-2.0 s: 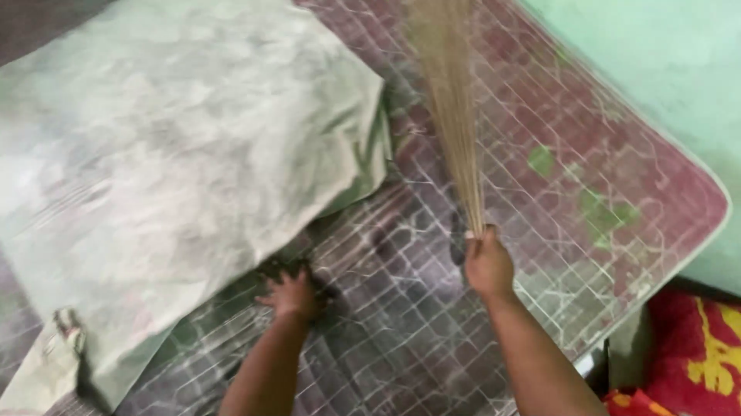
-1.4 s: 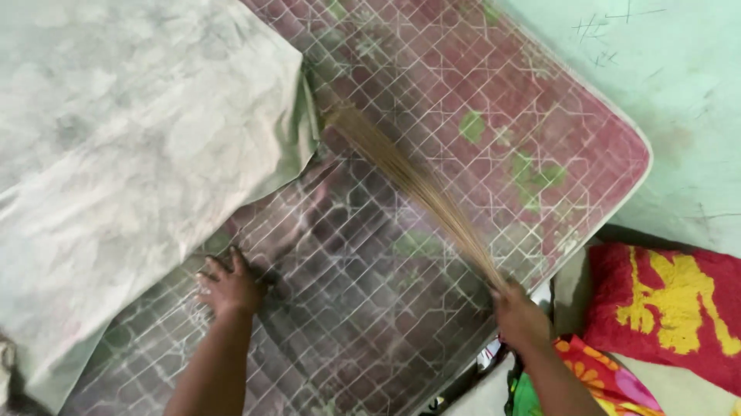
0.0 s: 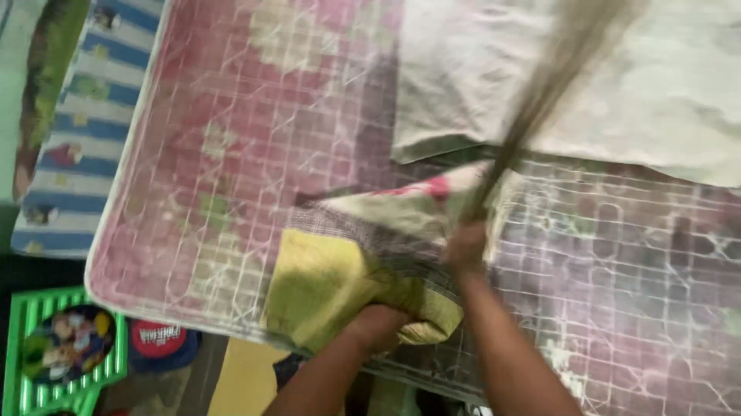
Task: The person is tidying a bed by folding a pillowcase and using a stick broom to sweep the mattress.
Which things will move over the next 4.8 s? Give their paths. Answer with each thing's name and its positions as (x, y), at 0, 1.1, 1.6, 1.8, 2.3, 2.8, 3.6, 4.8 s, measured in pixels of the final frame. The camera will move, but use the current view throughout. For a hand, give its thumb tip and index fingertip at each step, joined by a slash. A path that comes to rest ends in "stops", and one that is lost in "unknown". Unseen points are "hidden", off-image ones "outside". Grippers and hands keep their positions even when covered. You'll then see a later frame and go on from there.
stick broom: (535, 102) (397, 76) (345, 150) (248, 178) hidden hidden hidden hidden
pink, yellow and cream patterned sheet: (376, 254) (357, 284) (377, 336) stops
left hand: (396, 337)/(417, 320) (396, 335)/(414, 310) (399, 318)/(406, 296) (440, 297)/(432, 265) unknown
right hand: (454, 226)/(457, 231) (374, 207)/(381, 211) (419, 309)/(427, 295) (477, 387)/(475, 346) outside outside unknown

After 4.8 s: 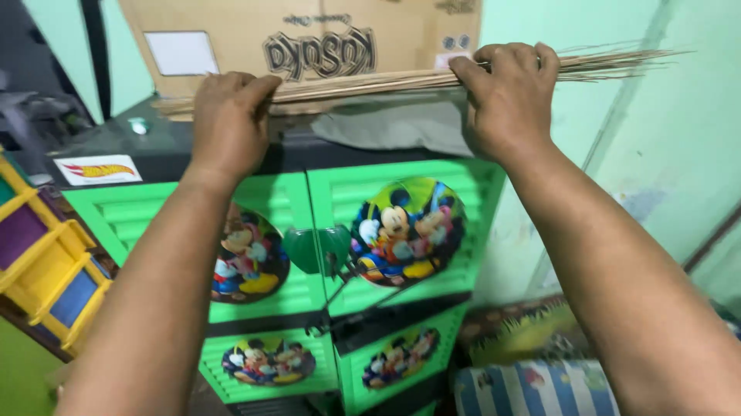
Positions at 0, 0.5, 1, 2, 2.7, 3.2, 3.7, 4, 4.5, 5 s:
stick broom: (388, 83) (367, 98) (373, 92) hidden hidden hidden hidden hidden hidden hidden
left hand: (267, 105)/(279, 85) (275, 110)/(274, 92) (298, 90)/(292, 77) outside outside outside outside outside outside outside
right hand: (485, 90)/(460, 72) (442, 95)/(444, 84) (443, 86)/(456, 84) outside outside outside outside outside outside outside

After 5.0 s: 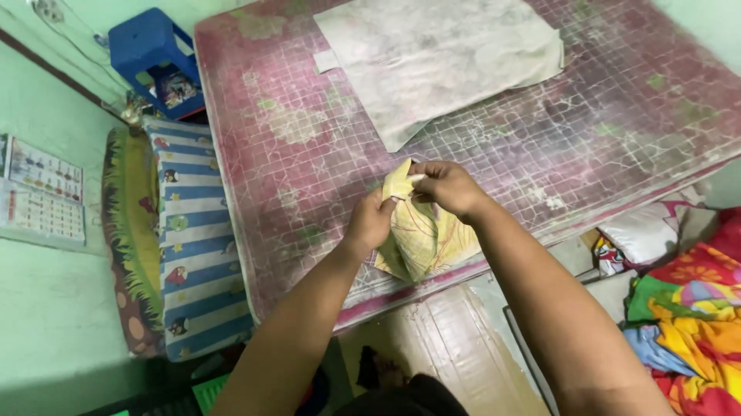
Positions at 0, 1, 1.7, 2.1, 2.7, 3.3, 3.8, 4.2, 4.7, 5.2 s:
pink, yellow and cream patterned sheet: (423, 229) (570, 169) (579, 139) (565, 77) (598, 94) (706, 67) (630, 113) (708, 78) (662, 78) (596, 126)
left hand: (397, 198)/(397, 194) (513, 110)/(518, 115) (483, 43)/(473, 70) outside (695, 161)/(647, 74) (621, 53)/(638, 46) outside (711, 76)/outside (564, 54)/(577, 38) (589, 16)/(595, 11)
right hand: (415, 183)/(404, 176) (728, 114)/(717, 115) outside outside outside outside (696, 46)/(693, 22) outside outside (653, 104)/(635, 97)

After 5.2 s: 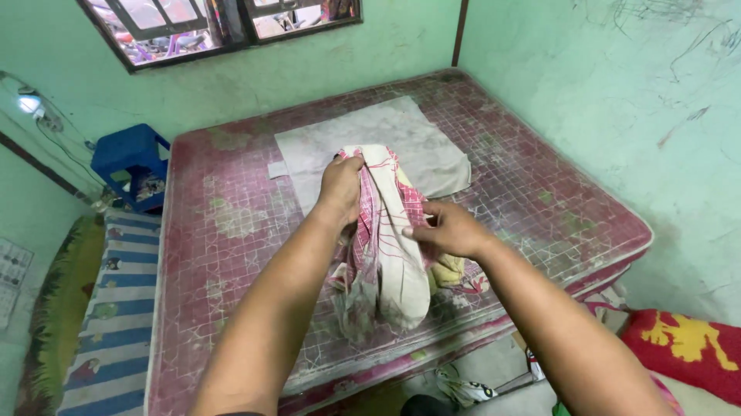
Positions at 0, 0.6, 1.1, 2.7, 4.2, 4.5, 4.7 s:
pink, yellow and cream patterned sheet: (388, 237) (395, 219) (383, 240) (336, 202) (533, 60) (533, 112) (497, 163)
left hand: (362, 158)/(371, 154) (208, 165)/(207, 165) (356, 154)/(359, 157) (197, 55)/(192, 33) (331, 3)/outside (362, 49)/(367, 43) (389, 106)/(392, 113)
right hand: (412, 222)/(411, 215) (658, 113)/(647, 123) (441, 166)/(435, 157) (436, 228)/(434, 218) unknown

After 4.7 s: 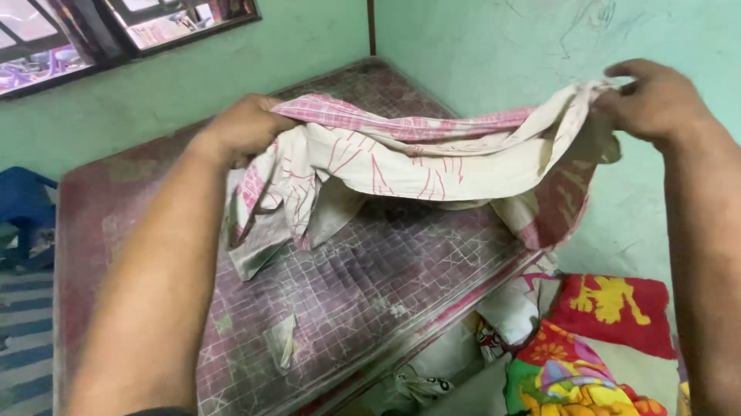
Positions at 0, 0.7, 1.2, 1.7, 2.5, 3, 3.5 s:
pink, yellow and cream patterned sheet: (423, 162) (370, 218) (381, 233) (373, 220) (377, 196) (339, 166) (238, 108)
left hand: (297, 123)/(303, 129) (200, 120)/(209, 128) (138, 97)/(141, 90) (210, 93)/(228, 107) (373, 131)/(379, 129) (311, 118)/(314, 111) (169, 62)/(168, 62)
right hand: (608, 102)/(617, 77) (523, 164)/(524, 162) (631, 97)/(630, 83) (543, 99)/(540, 115) (387, 148)/(385, 146) (352, 76)/(350, 66) (224, 30)/(233, 2)

